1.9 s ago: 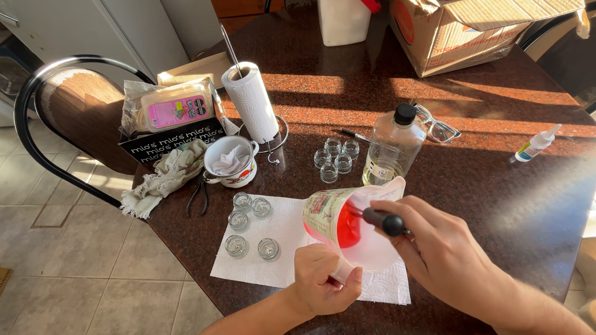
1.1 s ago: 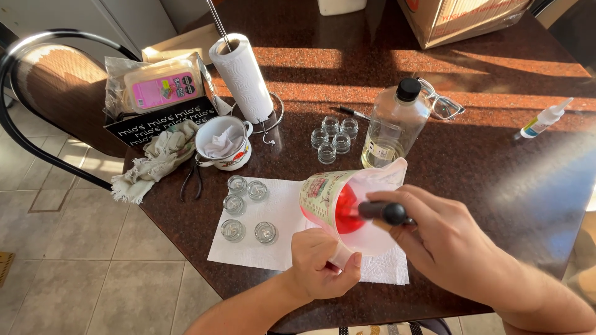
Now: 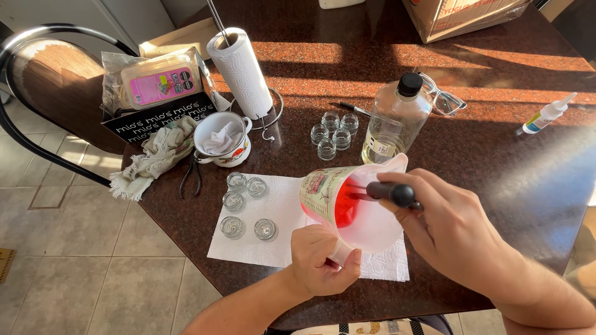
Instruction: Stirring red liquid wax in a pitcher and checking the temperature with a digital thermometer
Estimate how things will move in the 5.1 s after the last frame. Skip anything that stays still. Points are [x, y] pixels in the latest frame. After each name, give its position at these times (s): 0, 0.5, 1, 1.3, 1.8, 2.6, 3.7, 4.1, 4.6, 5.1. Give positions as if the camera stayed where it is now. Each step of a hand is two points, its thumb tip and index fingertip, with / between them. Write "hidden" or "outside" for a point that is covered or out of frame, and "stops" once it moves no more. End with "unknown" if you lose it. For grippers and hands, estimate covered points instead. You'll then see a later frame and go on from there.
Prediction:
translucent plastic measuring pitcher: [352, 203] [352, 203] [352, 203] [349, 201] [340, 192] [366, 213] [358, 223] stops
black digital probe thermometer: [383, 191] [380, 195] [376, 172] [372, 185] [367, 204] [375, 182] [357, 185] [329, 182] [331, 180] [334, 180]
metal stirring knife: [370, 197] [374, 209] [376, 193] [368, 203] [359, 211] [386, 206] [373, 204] [364, 211] [373, 210] [378, 223]
left hand: [358, 250]/[326, 267] [356, 249]/[327, 266] [351, 244]/[324, 263] [353, 246]/[325, 265] [358, 244]/[328, 259] [337, 213]/[319, 240] [366, 175]/[372, 156] [331, 161]/[336, 146] [333, 155]/[339, 147] [336, 160]/[342, 147]
right hand: [389, 206]/[380, 178] [385, 210]/[376, 188] [381, 181]/[376, 174] [375, 197]/[366, 180] [373, 216]/[359, 195] [376, 191]/[393, 194] [372, 181]/[369, 175] [364, 197]/[363, 203] [374, 195]/[374, 199] [367, 224]/[374, 221]

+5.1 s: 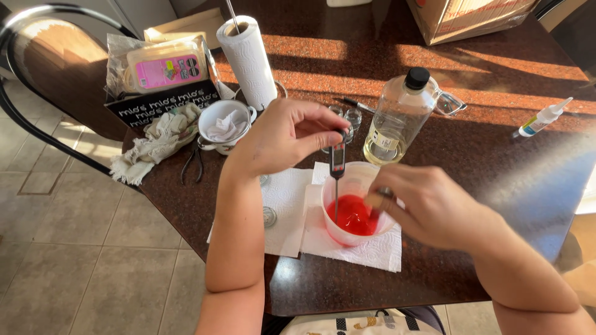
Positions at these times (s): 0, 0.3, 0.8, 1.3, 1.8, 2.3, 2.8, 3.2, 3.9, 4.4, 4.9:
metal stirring knife: [379, 203] [385, 203] [384, 204] [384, 202] [378, 192] [369, 190] [370, 195] [367, 192] [386, 210] [387, 199] [370, 193]
left hand: [341, 142]/[347, 130] [348, 153]/[356, 142] [348, 152]/[352, 145] [342, 148]/[347, 141] [339, 146]/[348, 140] [340, 147]/[349, 141] stops
right hand: [368, 202]/[375, 202] [372, 188]/[389, 194] [372, 193]/[383, 197] [379, 198]/[377, 200] [376, 191]/[373, 192] [369, 193]/[364, 192] [371, 201]/[363, 203] [372, 197]/[364, 196] [386, 202]/[382, 208] [387, 192]/[384, 198] [377, 193]/[372, 194]

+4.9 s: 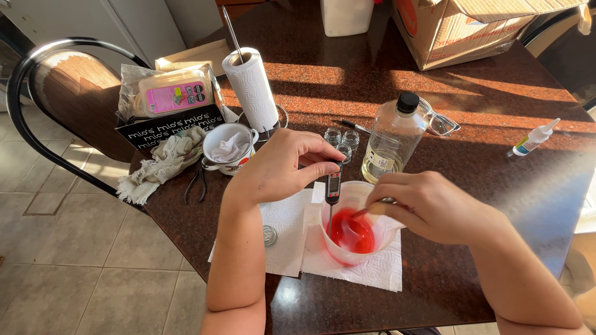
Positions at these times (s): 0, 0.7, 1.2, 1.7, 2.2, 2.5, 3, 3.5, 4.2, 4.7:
metal stirring knife: [366, 210] [380, 236] [381, 234] [376, 239] [371, 237] [369, 211] [363, 209] [372, 215] [362, 212] [372, 214]
right hand: [372, 210]/[368, 211] [385, 235]/[378, 241] [382, 228]/[378, 233] [381, 236]/[375, 242] [377, 233]/[373, 241] [374, 209]/[372, 210] [368, 208]/[363, 205] [377, 210]/[372, 212] [367, 213]/[364, 211] [376, 210]/[374, 211]

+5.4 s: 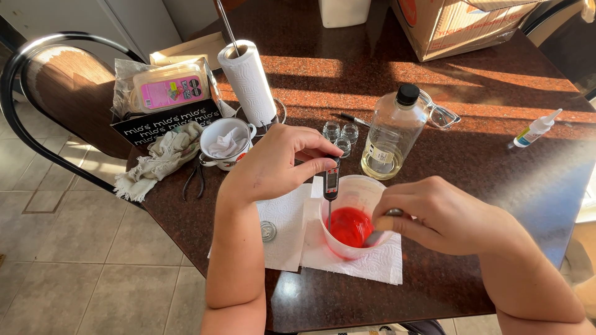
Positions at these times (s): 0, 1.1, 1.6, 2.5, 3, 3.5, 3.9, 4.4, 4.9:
metal stirring knife: [378, 233] [377, 234] [378, 234] [373, 223] [367, 228] [369, 233] [367, 230] [369, 232] [364, 223]
right hand: [380, 224]/[376, 228] [378, 227]/[374, 228] [379, 228]/[374, 230] [376, 220]/[374, 222] [373, 226]/[369, 232] [376, 236]/[371, 239] [374, 231]/[370, 236] [376, 232]/[370, 236] [371, 223]/[368, 226]

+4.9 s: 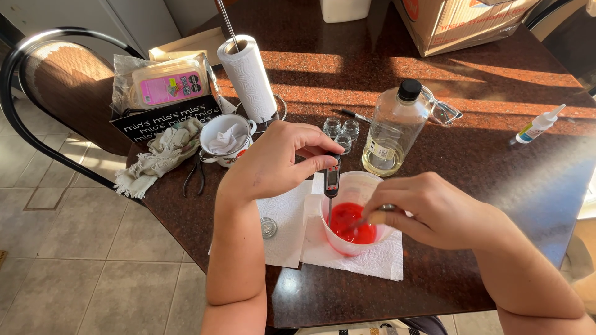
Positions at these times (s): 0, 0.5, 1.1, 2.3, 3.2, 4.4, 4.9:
black digital probe thermometer: [332, 181] [331, 180] [331, 181] [331, 180] [331, 180] [333, 182] [346, 196]
metal stirring knife: [365, 220] [365, 211] [372, 212] [383, 212] [362, 205] [371, 223] [372, 216]
left hand: [337, 163]/[342, 156] [337, 163]/[341, 155] [337, 164]/[341, 155] [332, 158]/[341, 154] [335, 164]/[342, 156] [334, 161]/[343, 155] [350, 180]/[361, 173]
right hand: [372, 220]/[368, 222] [370, 213]/[364, 213] [375, 215]/[371, 214] [378, 201]/[379, 204] [369, 208]/[361, 208] [367, 212]/[363, 219] [362, 197]/[359, 186]

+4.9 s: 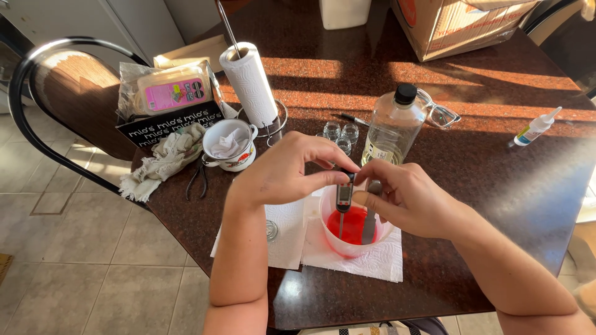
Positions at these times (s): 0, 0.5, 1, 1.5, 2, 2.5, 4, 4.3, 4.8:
translucent plastic measuring pitcher: [356, 216] [356, 216] [360, 219] [372, 229] [349, 214] [351, 215] [359, 216] stops
black digital probe thermometer: [345, 196] [351, 201] [372, 172] [393, 215] [387, 235] [397, 222] [399, 217] [389, 231] [398, 222]
metal stirring knife: [371, 216] [365, 217] [378, 195] [387, 235] [368, 239] hidden [377, 212] [378, 241] [381, 215]
left hand: [348, 180]/[358, 174] [353, 183]/[356, 145] [339, 216]/[322, 236] [368, 268]/[330, 273] [371, 265]/[333, 275] [371, 263]/[334, 274] stops
right hand: [360, 198]/[357, 187] [354, 199]/[360, 204] [379, 177]/[379, 172] [397, 220]/[394, 214] [391, 244]/[391, 226] [398, 229]/[401, 211] [402, 229]/[405, 208] [398, 239]/[394, 222] [400, 234]/[403, 213]

